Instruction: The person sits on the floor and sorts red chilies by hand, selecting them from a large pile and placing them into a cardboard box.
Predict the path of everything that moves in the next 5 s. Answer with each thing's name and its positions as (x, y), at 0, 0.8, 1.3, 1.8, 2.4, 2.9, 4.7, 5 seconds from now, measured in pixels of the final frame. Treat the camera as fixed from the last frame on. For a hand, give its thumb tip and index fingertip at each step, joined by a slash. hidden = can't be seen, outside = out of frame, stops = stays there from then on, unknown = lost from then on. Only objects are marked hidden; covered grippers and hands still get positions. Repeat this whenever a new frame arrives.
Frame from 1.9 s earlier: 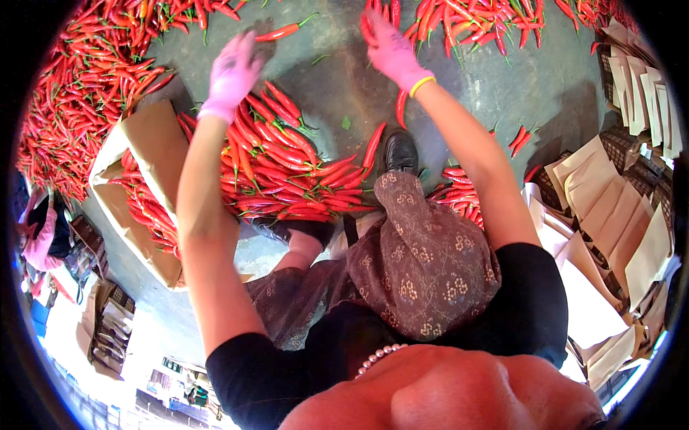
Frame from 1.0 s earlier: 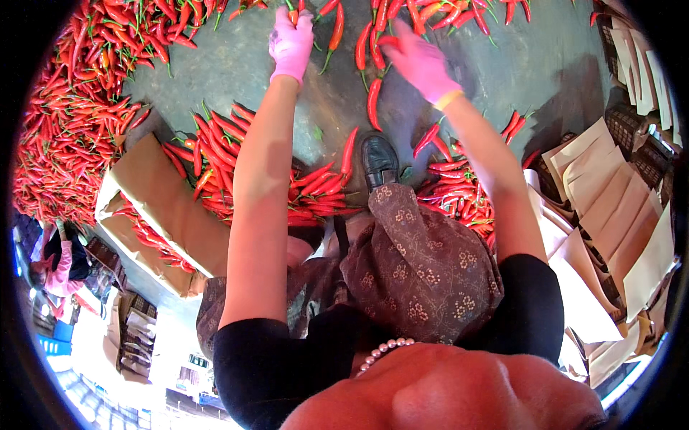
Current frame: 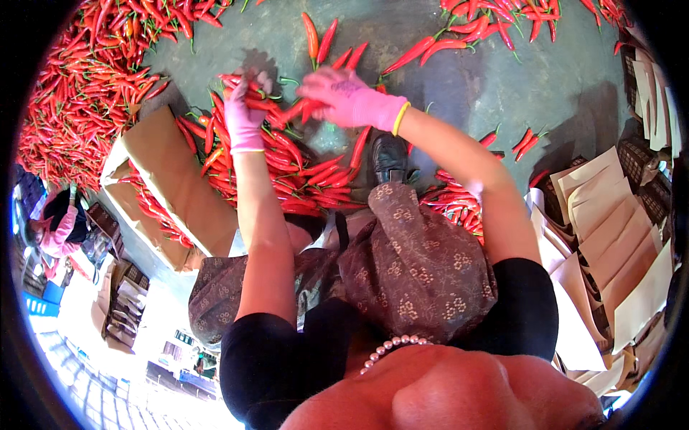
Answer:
bunch of red chilies: (243, 86) (329, 34) (271, 136) (234, 141) (171, 214) hidden hidden hidden
left hand: (242, 82)/(240, 71) (332, 45)/(320, 27) (269, 123)/(275, 118) (241, 161)/(248, 151) (177, 233)/(173, 223) (303, 120)/(301, 95) (340, 79)/(331, 71) (340, 53)/(340, 34)
right hand: (322, 102)/(310, 83) (350, 83)/(336, 73) (330, 99)/(326, 81) (243, 169)/(229, 155) (412, 106)/(429, 89) (394, 90)/(388, 58) outside (410, 36)/(422, 0)

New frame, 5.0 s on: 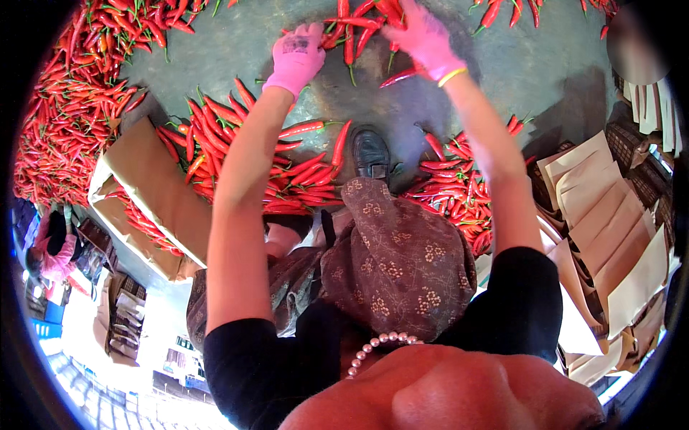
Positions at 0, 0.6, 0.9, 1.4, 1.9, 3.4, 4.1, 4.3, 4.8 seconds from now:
bunch of red chilies: (321, 39) (290, 36) (315, 68) (312, 80) (306, 50) hidden hidden hidden hidden
slender red chili: (401, 77) (401, 77) (401, 77) (401, 77) (401, 77) (386, 22) (318, 104) (303, 120) (296, 136)
left hand: (318, 49)/(317, 30) (303, 46)/(294, 39) (329, 69)/(320, 68) (330, 79)/(317, 73) (304, 47)/(303, 37) (223, 118)/(216, 102) (340, 104)/(347, 98) (306, 101)/(309, 104) (303, 122)/(304, 129)
right hand: (389, 28)/outside (374, 21)/outside (370, 20)/outside (369, 18)/outside (322, 55)/(301, 26) (396, 36)/(403, 20) (344, 139)/(344, 100) (479, 109)/(489, 102) (419, 170)/(429, 153)

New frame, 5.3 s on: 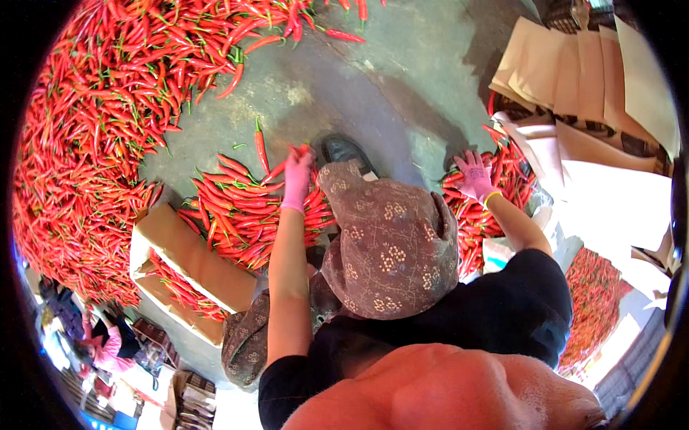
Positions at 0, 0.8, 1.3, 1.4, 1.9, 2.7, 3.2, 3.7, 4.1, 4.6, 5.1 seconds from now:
small bunch of red chilies: hidden hidden hidden hidden hidden (387, 133) (360, 117) (332, 110) (366, 86) (398, 146) hidden
small bunch of red chilies: hidden hidden hidden hidden hidden hidden (294, 139) (297, 141) (297, 123) (304, 172) (271, 170)
left hand: (299, 154)/(298, 148) outside (310, 5)/outside (307, 23)/(301, 4) (240, 104)/(235, 95) (275, 112)/(271, 99) (326, 137)/(299, 125) (304, 154)/(292, 147) (313, 128)/(308, 128) (301, 187)/(291, 175) (285, 175)/(277, 171)
right hand: (457, 183)/(457, 158) outside outside outside (346, 24)/(343, 14) (336, 89)/(328, 73) (372, 123)/(363, 110) (345, 111)/(339, 98) (360, 96)/(359, 90) (404, 150)/(401, 144) (286, 128)/(275, 126)

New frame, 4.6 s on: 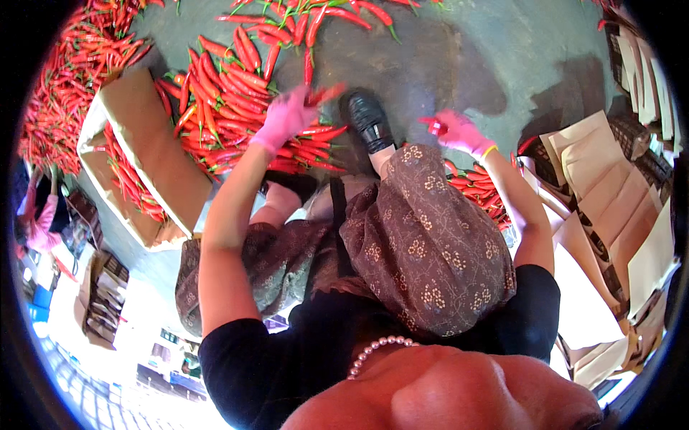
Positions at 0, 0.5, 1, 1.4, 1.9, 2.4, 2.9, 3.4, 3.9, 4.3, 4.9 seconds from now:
small bunch of red chilies: (324, 95) (287, 75) (338, 61) (283, 74) hidden hidden hidden hidden hidden hidden hidden
bunch of red chilies: hidden hidden hidden hidden hidden (229, 24) outside (296, 28) (305, 25) (317, 17) (120, 200)
left hand: (313, 110)/(307, 91) (300, 86)/(292, 78) (328, 77)/(324, 62) (286, 94)/(294, 79) (264, 10)/(238, 12) (245, 31)/(232, 33) outside (297, 43)/(280, 24) (312, 31)/(298, 31) (313, 21)/(316, 17) (112, 193)/(116, 175)
right hand: (435, 131)/(435, 123) (331, 39)/(320, 30) (429, 104)/(421, 91) (319, 44)/(302, 32) (336, 64)/(335, 41) (358, 38)/(349, 25) (353, 4)/outside (407, 32)/(376, 14) (349, 16)/outside (332, 24)/outside (131, 191)/(117, 162)

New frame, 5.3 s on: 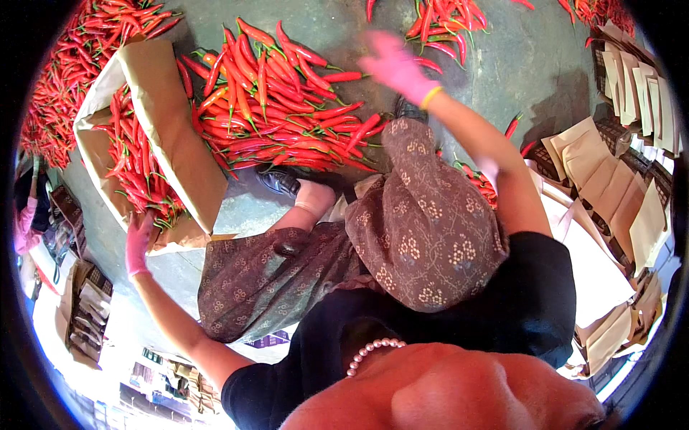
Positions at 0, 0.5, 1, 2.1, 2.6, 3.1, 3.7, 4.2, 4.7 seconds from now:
bunch of red chilies: (149, 196) (150, 178) (150, 178) (150, 178) hidden hidden hidden hidden hidden
large bunch of red chilies: hidden hidden hidden hidden (297, 37) (345, 2) (288, 1) (290, 25) (311, 11)
small bunch of red chilies: hidden hidden hidden hidden (393, 34) (454, 32) (463, 47) (458, 18) (467, 40)
left hand: (148, 199)/(140, 192) (404, 86)/(414, 65) (365, 52)/(363, 39) (336, 78)/(341, 61) (302, 53)/(306, 42) (341, 13)/outside (301, 14)/(298, 7) (307, 28)/(303, 22) (318, 21)/(306, 8)
right hand: (366, 61)/(367, 37) (449, 36)/(454, 22) (420, 67)/(423, 55) (410, 62)/(404, 43) (399, 41)/(399, 23) (449, 43)/(444, 35) (457, 53)/(459, 49) (456, 20)/(458, 3) (456, 59)/(460, 52)

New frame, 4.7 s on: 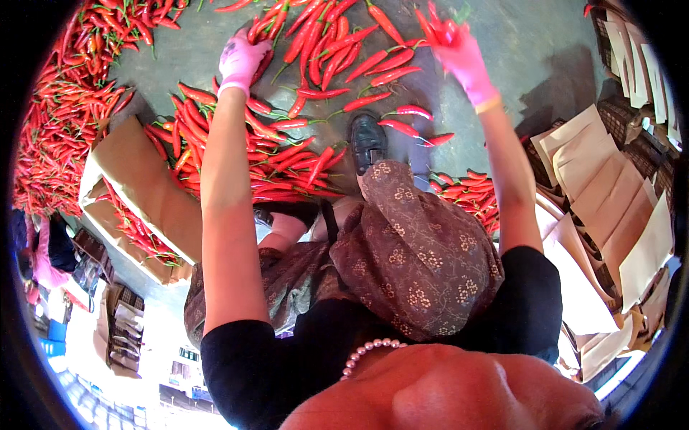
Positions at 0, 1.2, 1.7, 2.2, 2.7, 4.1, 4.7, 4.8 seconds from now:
large bunch of red chilies: (262, 32) (320, 57) (126, 252) (112, 206) (117, 196) (113, 188) (112, 188) (110, 194)
left hand: (272, 42)/(256, 29) (333, 32)/(331, 15) (89, 255)/(93, 236) (125, 213)/(108, 210) (115, 213)/(90, 201) (112, 183)/(117, 186) (96, 194)/(84, 195) (102, 196)/(94, 196)
right hand: (430, 53)/(433, 44) (335, 55)/(332, 27) (99, 246)/(91, 234) (124, 198)/(104, 198) (130, 184)/(109, 175) (130, 193)/(111, 185) (123, 178)/(110, 177) (125, 187)/(110, 182)

